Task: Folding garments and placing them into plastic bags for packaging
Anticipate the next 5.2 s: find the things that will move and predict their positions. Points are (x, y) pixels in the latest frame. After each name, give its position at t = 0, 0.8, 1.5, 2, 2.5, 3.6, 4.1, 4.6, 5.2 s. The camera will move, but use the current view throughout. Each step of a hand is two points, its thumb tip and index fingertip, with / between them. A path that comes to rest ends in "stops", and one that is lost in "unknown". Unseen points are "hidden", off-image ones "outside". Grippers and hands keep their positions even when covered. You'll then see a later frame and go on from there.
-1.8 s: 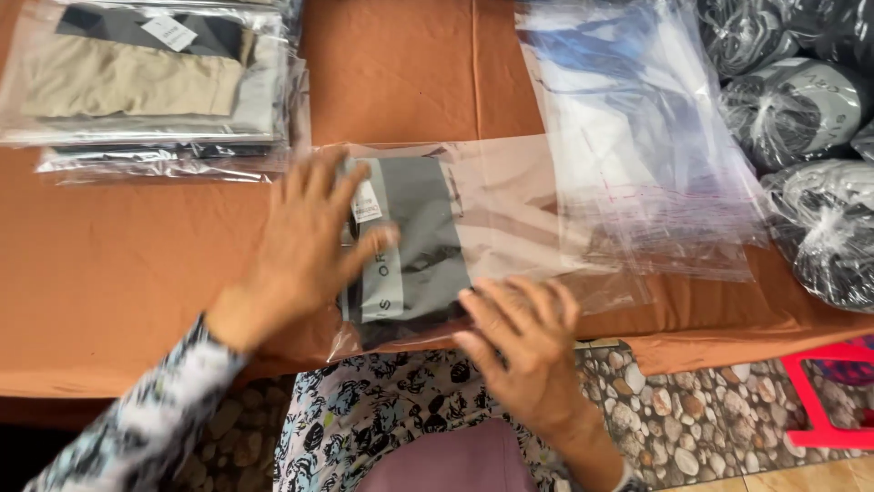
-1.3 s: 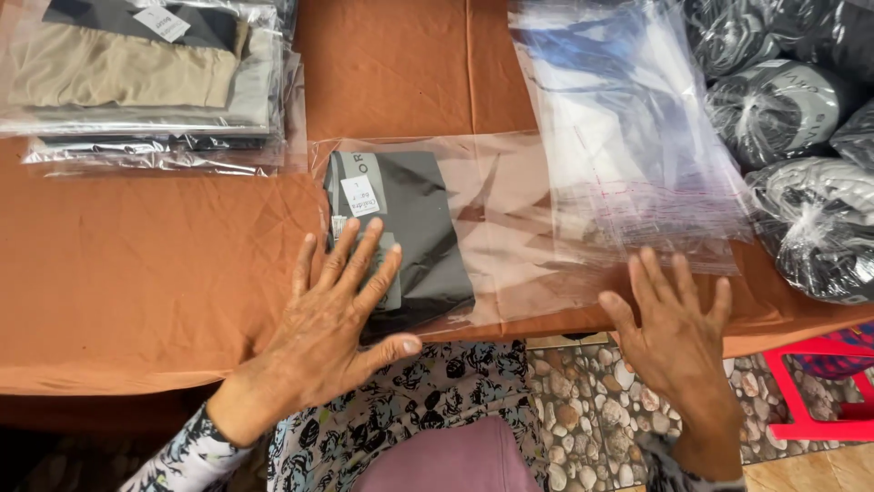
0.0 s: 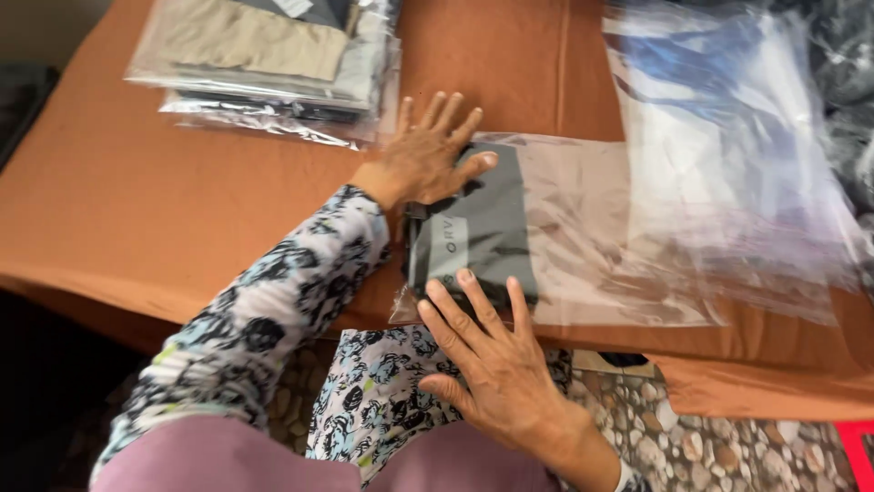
dark folded underwear in a clear plastic bag: (485, 232) (470, 227) (483, 231) (494, 234) (477, 229) (488, 235) (479, 231) (476, 231) (471, 220)
left hand: (491, 157)/(479, 112) (422, 180)/(417, 147) (446, 197)/(427, 137) (473, 248)/(462, 166) (478, 331)/(475, 248) (513, 197)/(498, 146) (497, 194)/(481, 147) (496, 198)/(479, 151) (533, 311)/(523, 262)
right hand: (424, 382)/(424, 305) (413, 333)/(404, 310) (387, 327)/(384, 317) (474, 336)/(484, 307) (624, 326)/(642, 306) (536, 219)/(542, 183) (653, 212)/(670, 192) (609, 299)/(621, 258) (704, 344)/(712, 312)

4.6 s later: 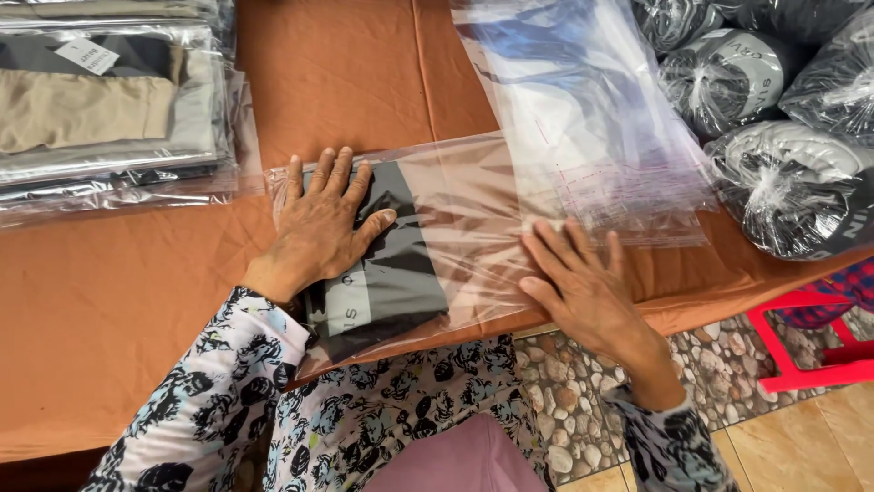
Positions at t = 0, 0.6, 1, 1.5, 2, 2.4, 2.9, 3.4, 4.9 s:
dark folded underwear in a clear plastic bag: (382, 253) (375, 242) (375, 250) (403, 284) (416, 283) (414, 279) (414, 285) (418, 278) (455, 246)
left hand: (391, 215)/(363, 170) (446, 330)/(426, 281) (406, 357)/(406, 339) (463, 410)/(461, 380) (432, 175)/(407, 169) (446, 163)/(421, 160) (428, 163)/(423, 169) (448, 155)/(440, 159) (327, 208)/(323, 208)
right hand: (527, 284)/(529, 239) (619, 300)/(617, 270) (610, 277)/(605, 272) (668, 314)/(675, 306) (523, 354)/(507, 343) (507, 362)/(496, 348) (498, 362)/(490, 346) (513, 361)/(508, 344) (630, 254)/(629, 229)

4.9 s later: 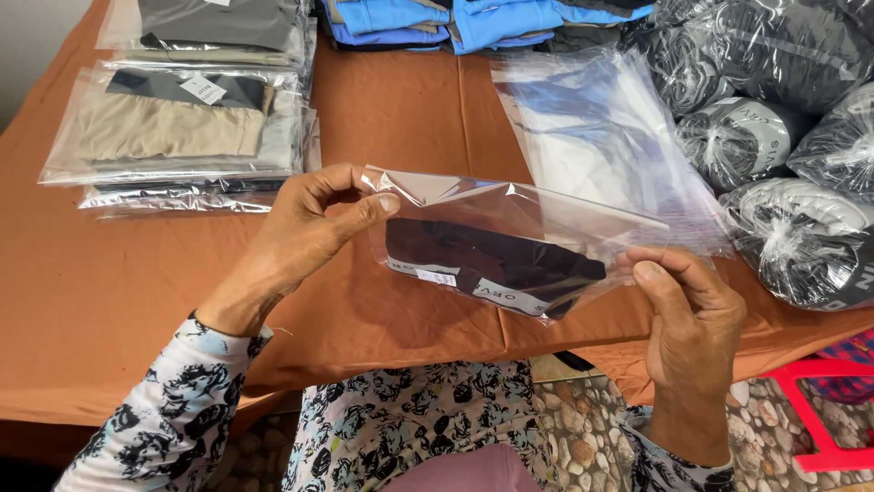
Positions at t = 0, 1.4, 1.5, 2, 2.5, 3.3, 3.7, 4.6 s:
dark folded underwear in a clear plastic bag: (492, 253) (490, 259) (490, 259) (491, 258) (489, 259) (488, 261) (488, 261) (479, 175)
left hand: (392, 210)/(389, 209) (382, 210)/(383, 193) (382, 208)/(380, 192) (382, 210)/(367, 200) (388, 213)/(385, 207) (396, 205)/(393, 196) (389, 205)/(395, 198) (370, 166)/(367, 176)
right hand: (643, 275)/(643, 253) (630, 259)/(637, 240) (629, 258)/(638, 239) (627, 258)/(635, 241) (627, 259)/(633, 248) (637, 250)/(657, 220) (636, 247)/(634, 230) (603, 221)/(600, 210)

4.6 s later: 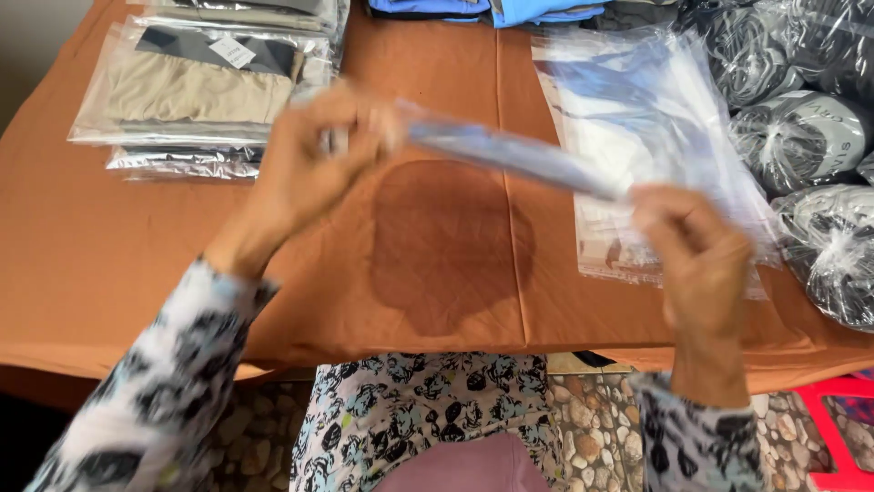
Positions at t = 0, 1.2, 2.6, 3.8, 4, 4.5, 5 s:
dark folded underwear in a clear plastic bag: (512, 154) (475, 254) (468, 195) (460, 221) stops
left hand: (396, 138)/(391, 149) (442, 245)/(429, 186) (424, 138)/(422, 118) (405, 167)/(408, 147) (414, 178)/(406, 151) (410, 176)/(407, 168) (398, 189)/(397, 175)
right hand: (642, 214)/(641, 202) (537, 245)/(535, 205) (570, 171)/(567, 142) (542, 187)/(531, 169) (543, 194)/(533, 177) (559, 188)/(549, 172) (583, 203)/(570, 174)

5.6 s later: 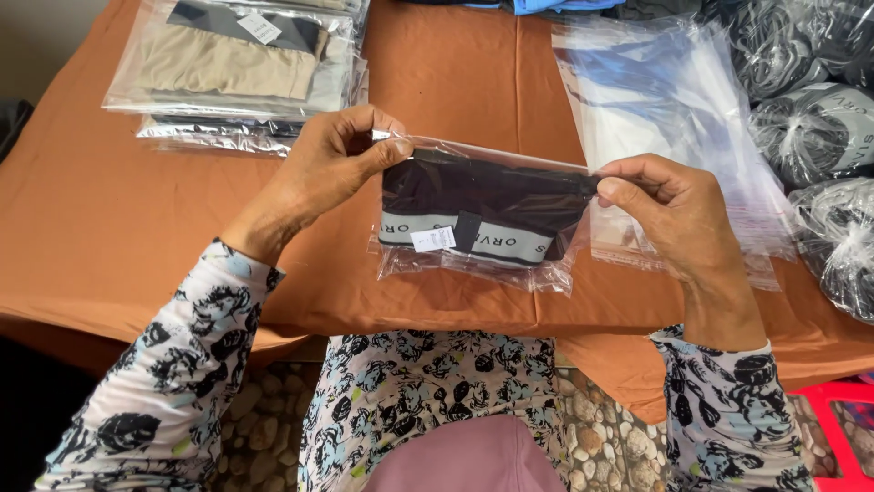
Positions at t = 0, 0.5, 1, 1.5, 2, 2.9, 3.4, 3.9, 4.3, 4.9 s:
dark folded underwear in a clear plastic bag: (482, 212) (486, 209) (485, 207) (493, 190) (487, 215) (492, 212) (501, 211) (492, 215) (486, 214) (488, 230)
left hand: (409, 155)/(404, 155) (407, 135)/(406, 139) (411, 143)/(407, 156) (480, 68)/(473, 66) (437, 156)/(434, 124) (419, 201)/(412, 161) (417, 167)/(413, 165) (509, 216)/(494, 155) (503, 215)/(488, 158) (415, 168)/(403, 145)
right hand: (605, 192)/(600, 177) (607, 174)/(602, 172) (586, 182)/(582, 173) (584, 249)/(575, 234) (570, 285)/(581, 254) (493, 291)/(495, 281) (450, 357)/(462, 309) (497, 302)/(508, 250) (513, 294)/(514, 250) (518, 145)/(515, 146)

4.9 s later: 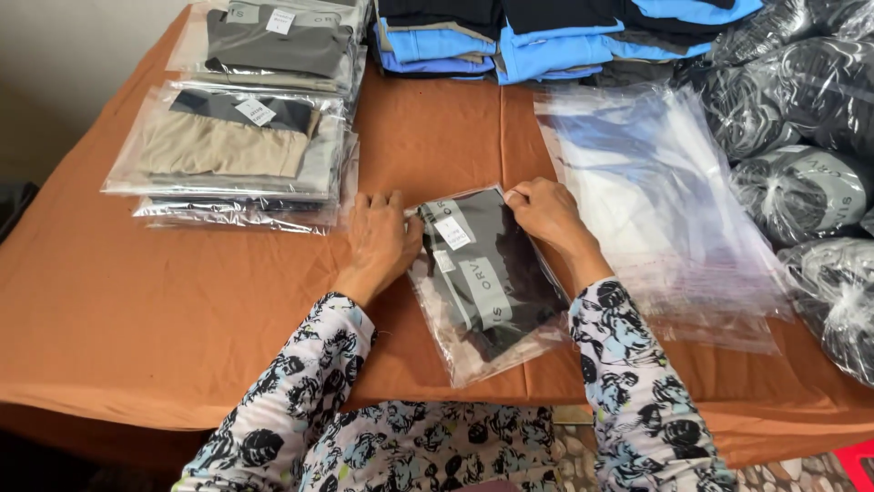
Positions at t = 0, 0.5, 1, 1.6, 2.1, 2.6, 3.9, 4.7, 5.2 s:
dark folded underwear in a clear plastic bag: (485, 280) (491, 273) (491, 265) (496, 262) (487, 263) (482, 257) (483, 257) (479, 264) (477, 277)
left hand: (411, 221)/(398, 200) (422, 217)/(422, 210) (438, 210)/(422, 195) (431, 191)/(430, 190) (421, 200)/(415, 193) (407, 200)/(401, 179) (527, 314)/(509, 252) (525, 406)/(519, 323) (456, 336)/(410, 279)
right hand: (511, 197)/(508, 198) (521, 179)/(517, 175) (522, 177)/(518, 164) (543, 164)/(538, 155) (538, 171)/(539, 153) (514, 335)/(511, 315) (581, 314)/(589, 310) (582, 324)/(582, 312) (575, 338)/(571, 333)

